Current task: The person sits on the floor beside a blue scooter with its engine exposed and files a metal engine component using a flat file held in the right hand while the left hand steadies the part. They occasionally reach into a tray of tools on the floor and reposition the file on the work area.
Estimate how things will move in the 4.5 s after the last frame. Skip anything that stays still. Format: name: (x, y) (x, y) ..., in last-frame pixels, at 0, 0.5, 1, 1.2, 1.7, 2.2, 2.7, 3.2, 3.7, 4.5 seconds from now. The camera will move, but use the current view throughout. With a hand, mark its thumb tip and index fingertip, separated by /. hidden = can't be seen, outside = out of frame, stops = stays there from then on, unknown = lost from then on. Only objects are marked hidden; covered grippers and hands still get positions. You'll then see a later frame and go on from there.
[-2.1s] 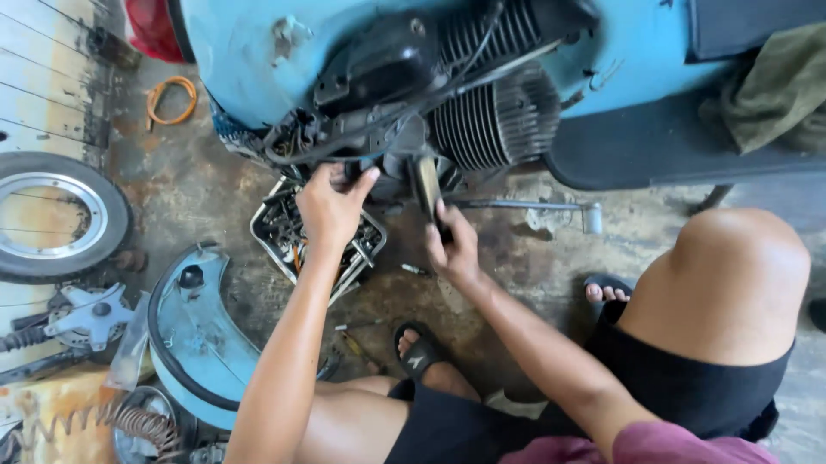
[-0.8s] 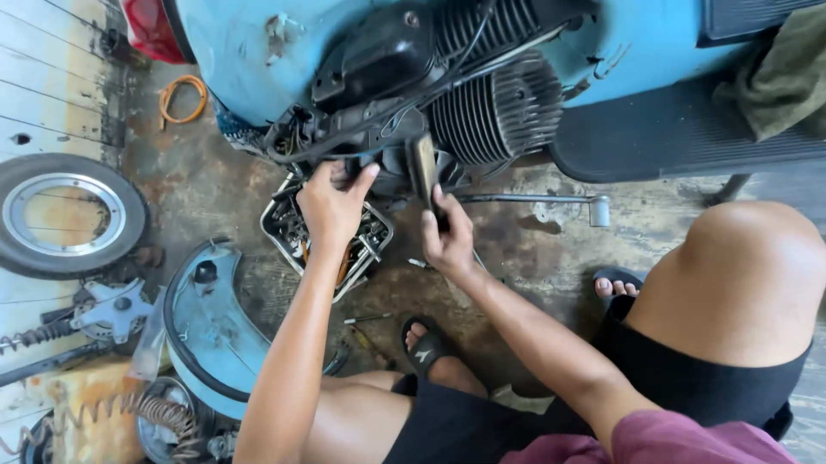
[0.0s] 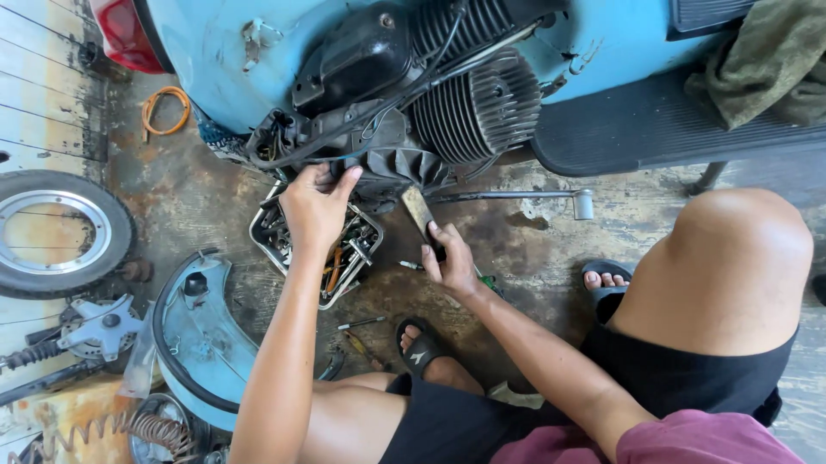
flat wooden brush with dark handle: (423, 222) (420, 196) (414, 203) (398, 183) (399, 187) (407, 206) (398, 193) (412, 211) (400, 198) (412, 206)
right hand: (425, 248)/(429, 225) (410, 230)/(422, 210) (411, 233)/(412, 211) (405, 222)/(401, 200) (404, 226)/(401, 203) (409, 223)/(405, 203) (404, 221)/(402, 201) (414, 232)/(409, 212) (407, 225)/(404, 205) (411, 228)/(410, 208)

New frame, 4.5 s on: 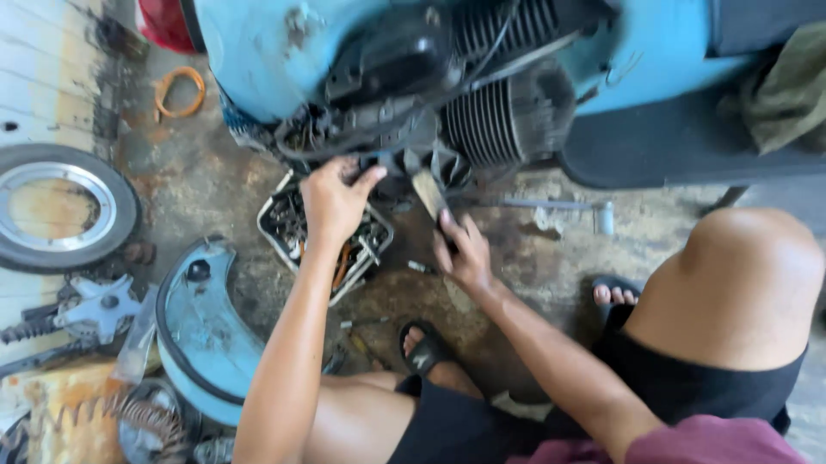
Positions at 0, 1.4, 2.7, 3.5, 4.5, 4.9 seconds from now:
flat wooden brush with dark handle: (435, 208) (427, 188) (446, 239) (451, 230) (437, 231) (436, 190)
left hand: (382, 171)/(360, 165) (385, 181)/(360, 175) (379, 179)/(358, 174) (365, 172)/(357, 166) stops
right hand: (431, 229)/(433, 209) (425, 229)/(430, 207) (446, 258)/(452, 238) (451, 258)/(462, 238) (435, 256)/(445, 231) (436, 223)/(440, 201)

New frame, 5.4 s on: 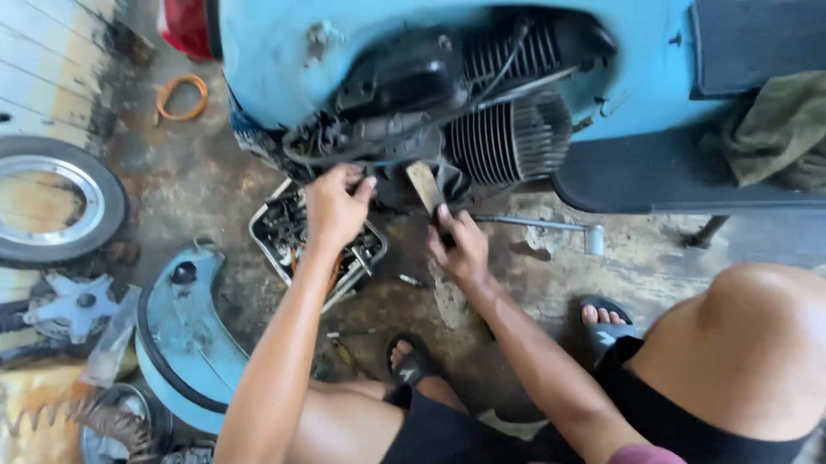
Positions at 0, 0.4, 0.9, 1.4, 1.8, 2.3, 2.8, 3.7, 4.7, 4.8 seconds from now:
flat wooden brush with dark handle: (431, 201) (439, 217) (440, 218) (433, 203) (437, 208) (439, 221) (449, 232) (434, 221) (414, 198) (418, 199)
right hand: (434, 234)/(439, 216) (439, 241)/(444, 224) (439, 238)/(444, 221) (436, 230)/(441, 213) (440, 232)/(444, 217) (437, 239)/(443, 220) (448, 252)/(454, 234) (434, 242)/(440, 224) (416, 231)/(423, 210) (417, 233)/(423, 212)

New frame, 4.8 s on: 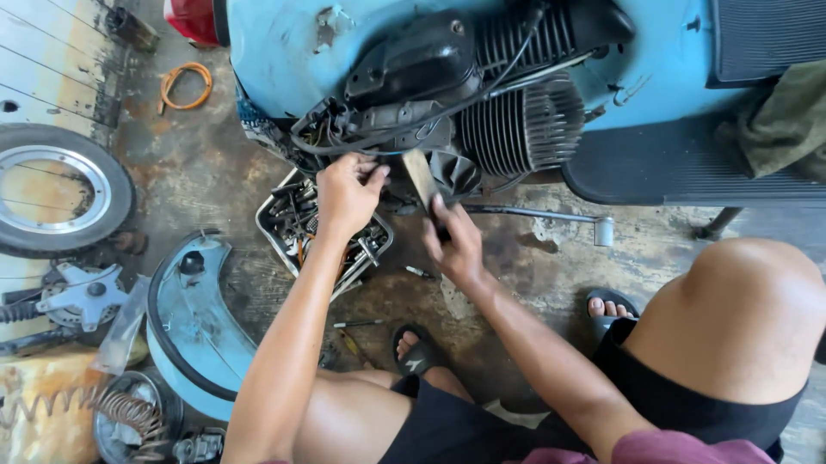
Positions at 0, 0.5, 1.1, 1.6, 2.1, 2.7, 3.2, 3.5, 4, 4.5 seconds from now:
flat wooden brush with dark handle: (425, 191) (424, 199) (429, 201) (427, 202) (421, 197) (431, 199) (426, 196) (426, 193) (429, 203) (453, 240)
right hand: (423, 225)/(430, 204) (426, 231)/(431, 210) (426, 234)/(432, 214) (425, 231)/(430, 212) (420, 227)/(425, 207) (430, 233)/(433, 214) (424, 229)/(430, 208) (427, 233)/(431, 211) (429, 239)/(433, 218) (454, 268)/(466, 243)

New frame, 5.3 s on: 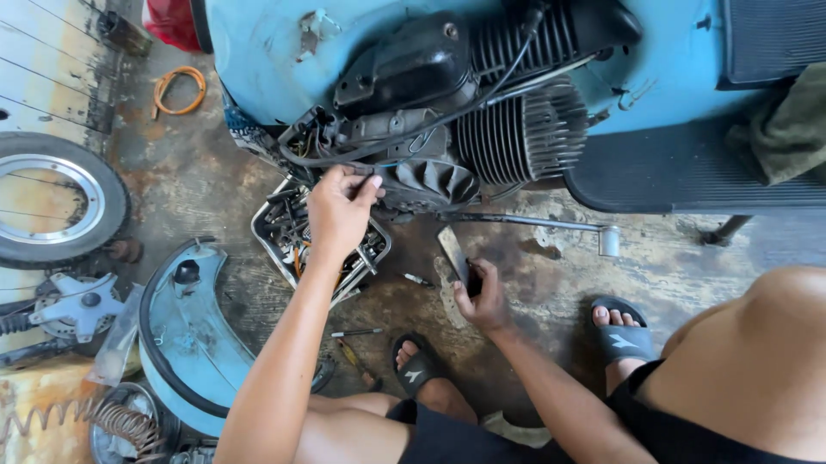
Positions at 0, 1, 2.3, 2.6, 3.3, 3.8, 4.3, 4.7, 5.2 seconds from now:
flat wooden brush with dark handle: (457, 258) (447, 224) (446, 211) (426, 206) (425, 208) (453, 224) (420, 221) (419, 206) (457, 218)
right hand: (457, 281)/(473, 259) (448, 248)/(461, 227) (449, 232)/(461, 210) (433, 232)/(446, 209) (439, 230)/(449, 208) (451, 242)/(462, 225) (434, 240)/(440, 223) (436, 231)/(443, 214) (460, 232)/(467, 213)

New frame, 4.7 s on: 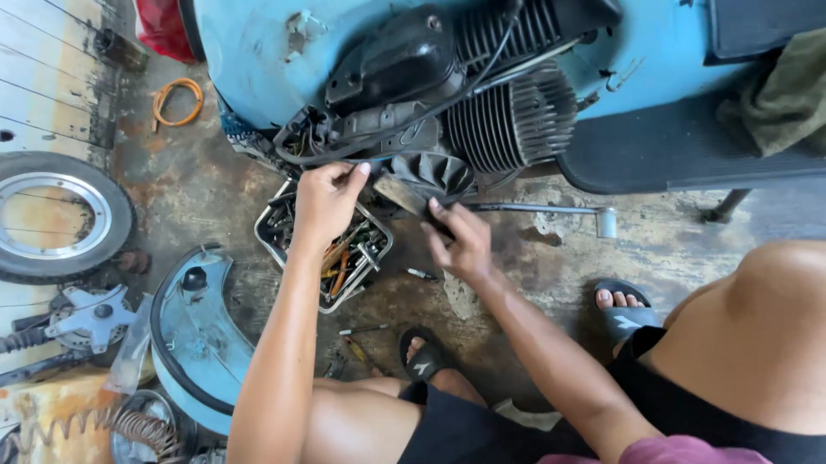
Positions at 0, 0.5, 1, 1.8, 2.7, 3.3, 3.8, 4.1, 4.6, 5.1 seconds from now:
flat wooden brush with dark handle: (410, 204) (448, 212) (432, 209) (459, 223) (450, 222) (428, 200) (441, 211) (440, 211) (428, 203) (428, 196)
right hand: (428, 227)/(433, 209) (453, 226)/(458, 207) (444, 228)/(449, 206) (459, 236)/(469, 219) (441, 246)/(455, 227) (427, 228)/(441, 203) (434, 232)/(446, 208) (437, 231)/(449, 206) (427, 225)/(438, 200) (425, 227)/(439, 201)

